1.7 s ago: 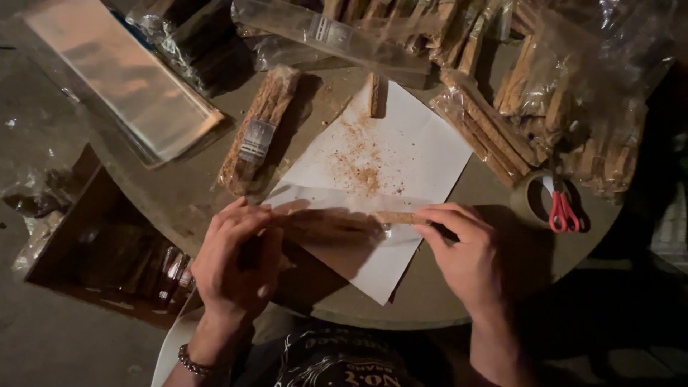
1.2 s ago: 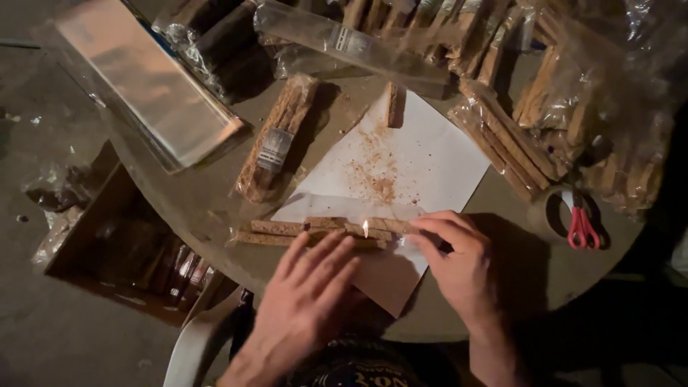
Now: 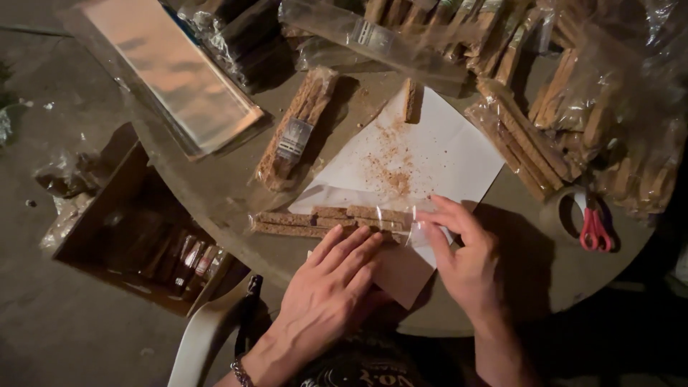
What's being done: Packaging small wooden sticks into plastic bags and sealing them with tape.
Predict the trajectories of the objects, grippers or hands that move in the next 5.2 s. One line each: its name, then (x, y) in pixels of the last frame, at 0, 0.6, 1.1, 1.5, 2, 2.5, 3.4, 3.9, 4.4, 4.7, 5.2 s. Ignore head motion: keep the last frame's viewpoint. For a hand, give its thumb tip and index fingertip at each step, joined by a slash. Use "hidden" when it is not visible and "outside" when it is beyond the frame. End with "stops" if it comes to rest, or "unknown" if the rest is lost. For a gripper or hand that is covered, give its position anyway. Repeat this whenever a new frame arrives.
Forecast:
clear plastic bag of wooden sticks: (333, 220) (343, 212) (348, 209) (353, 208) (346, 208) (336, 211) (341, 207) (339, 211) (336, 214) (341, 212) (359, 211)
short wooden stick: (411, 100) (411, 100) (411, 100) (411, 100) (411, 100) (411, 100) (411, 100) (411, 100) (402, 90) (472, 151) (451, 214)
left hand: (393, 292)/(381, 256) (311, 228)/(314, 217) (332, 220)/(338, 193) (324, 208)/(341, 182) (321, 233)/(314, 211) (314, 235)/(312, 223) (313, 211)/(309, 194) (327, 241)/(303, 195) (307, 257)/(269, 215) (306, 266)/(274, 235) (315, 261)/(284, 229)
right hand: (426, 225)/(428, 200) (398, 240)/(422, 197) (396, 237)/(419, 185) (408, 235)/(414, 204) (396, 223)/(415, 194) (398, 217)/(407, 183) (398, 214)/(406, 183) (415, 207)/(424, 162) (402, 108)/(415, 103) (474, 170)/(474, 156) (466, 220)/(465, 212)

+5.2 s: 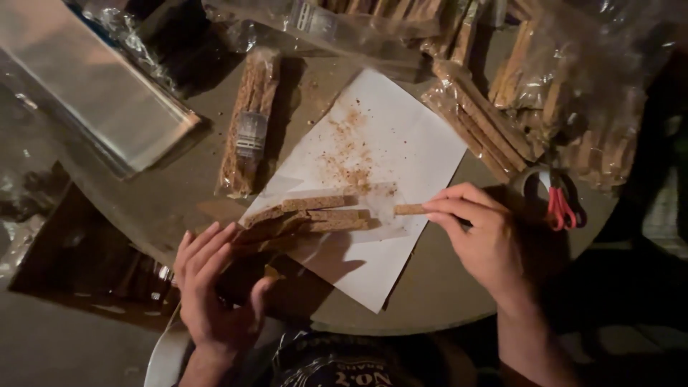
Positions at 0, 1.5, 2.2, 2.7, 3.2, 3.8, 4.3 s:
clear plastic bag of wooden sticks: (312, 218) (294, 210) (293, 215) (292, 221) (289, 227) (284, 230) (278, 231)
short wooden stick: (413, 209) (362, 191) hidden hidden hidden hidden hidden
left hand: (267, 278)/(229, 249) (281, 246)/(274, 187) (292, 237)/(295, 189) (294, 240)/(302, 193) (271, 249)/(269, 196) (149, 270)/(108, 231) (184, 262)/(176, 248)
right hand: (429, 213)/(427, 205) (377, 205)/(377, 174) (365, 210)/(358, 181) (355, 237)/(368, 188) (345, 247)/(334, 229) (381, 254)/(382, 235) (375, 240)/(357, 241)

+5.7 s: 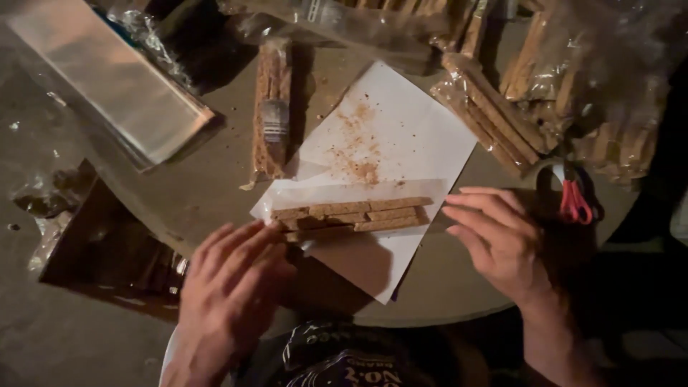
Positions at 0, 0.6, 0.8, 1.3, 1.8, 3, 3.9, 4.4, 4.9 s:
clear plastic bag of wooden sticks: (349, 213) (356, 213) (350, 212) (352, 213) (352, 212) (360, 209) (366, 210) (352, 221) (342, 209)
left hand: (290, 266)/(286, 245) (315, 263)/(295, 232) (299, 254)/(283, 233) (282, 248)/(277, 249) (281, 246)/(277, 248) (325, 236)/(350, 181) (345, 237)/(358, 191) (117, 244)/(86, 225) (295, 207)/(295, 192)
right hand: (445, 226)/(441, 211) (427, 233)/(424, 223) (425, 233)/(421, 225) (430, 208)/(431, 199) (427, 212)/(425, 195) (406, 227)/(395, 181) (408, 233)/(402, 206) (465, 210)/(469, 183) (390, 200)/(381, 181)

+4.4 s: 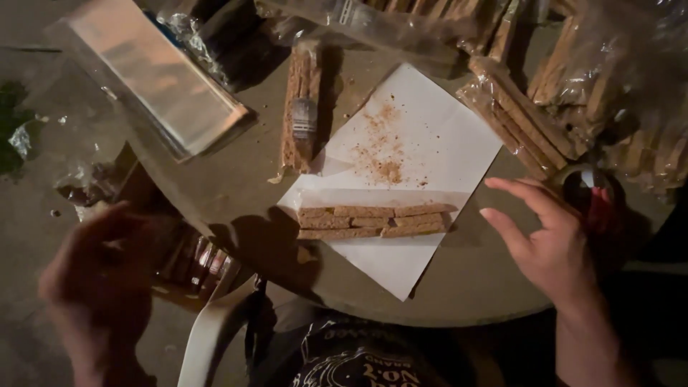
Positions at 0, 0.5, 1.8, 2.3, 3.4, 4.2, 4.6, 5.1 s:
clear plastic bag of wooden sticks: (374, 217) (364, 206) (366, 226) (366, 228) (372, 200) (382, 201) (380, 204) (382, 208)
left hand: (156, 226)/(131, 207) (319, 201)/(320, 187) (333, 231)/(317, 236) (329, 240)/(328, 238) (332, 212)/(331, 212) (326, 229)/(332, 219) (326, 231)/(335, 217) (236, 272)/(238, 276)
right hand: (488, 211)/(493, 184) (412, 199)/(404, 180) (418, 209)/(412, 220) (413, 229)/(404, 231) (406, 202)/(382, 208) (366, 213)/(357, 205) (366, 217)/(357, 220) (364, 216)/(348, 213)

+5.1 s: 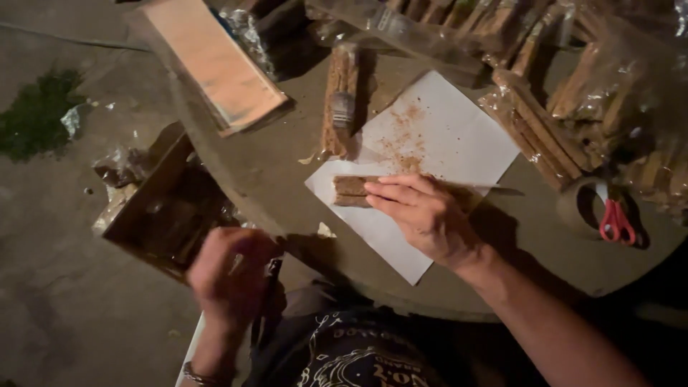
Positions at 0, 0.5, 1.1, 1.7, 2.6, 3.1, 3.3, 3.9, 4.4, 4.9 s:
piece of clear tape: hidden (231, 195) (248, 175) (365, 184) (360, 185) hidden hidden hidden hidden hidden
left hand: (261, 237)/(263, 239) (219, 183)/(232, 209) (252, 193)/(259, 201) (375, 186)/(360, 197) (361, 187)/(337, 191) (348, 211)/(356, 182) (354, 223)/(372, 183) (344, 242)/(381, 187) (339, 231)/(328, 176) (357, 249)/(355, 185)
right hand: (383, 199)/(368, 194) (382, 203)/(368, 202) (381, 203)/(365, 201) (404, 205)/(404, 221) (397, 200)/(387, 211) (392, 202)/(379, 205) (383, 206)/(374, 205) (384, 205)/(379, 186) (384, 206)/(381, 211) (383, 210)/(385, 211)

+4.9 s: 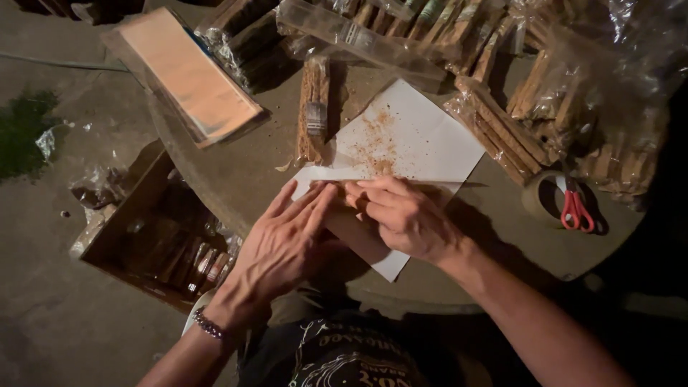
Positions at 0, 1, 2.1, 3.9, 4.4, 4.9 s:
left hand: (337, 250)/(330, 188) (339, 234)/(330, 172) (400, 199)/(412, 178) (464, 356)/(511, 332) (365, 265)/(366, 239) (360, 255)/(367, 249)
right hand: (359, 210)/(361, 212) (438, 211)/(447, 164) (438, 196)/(447, 210) (509, 343)/(421, 317) (565, 283)/(561, 313) (537, 217)/(543, 214)

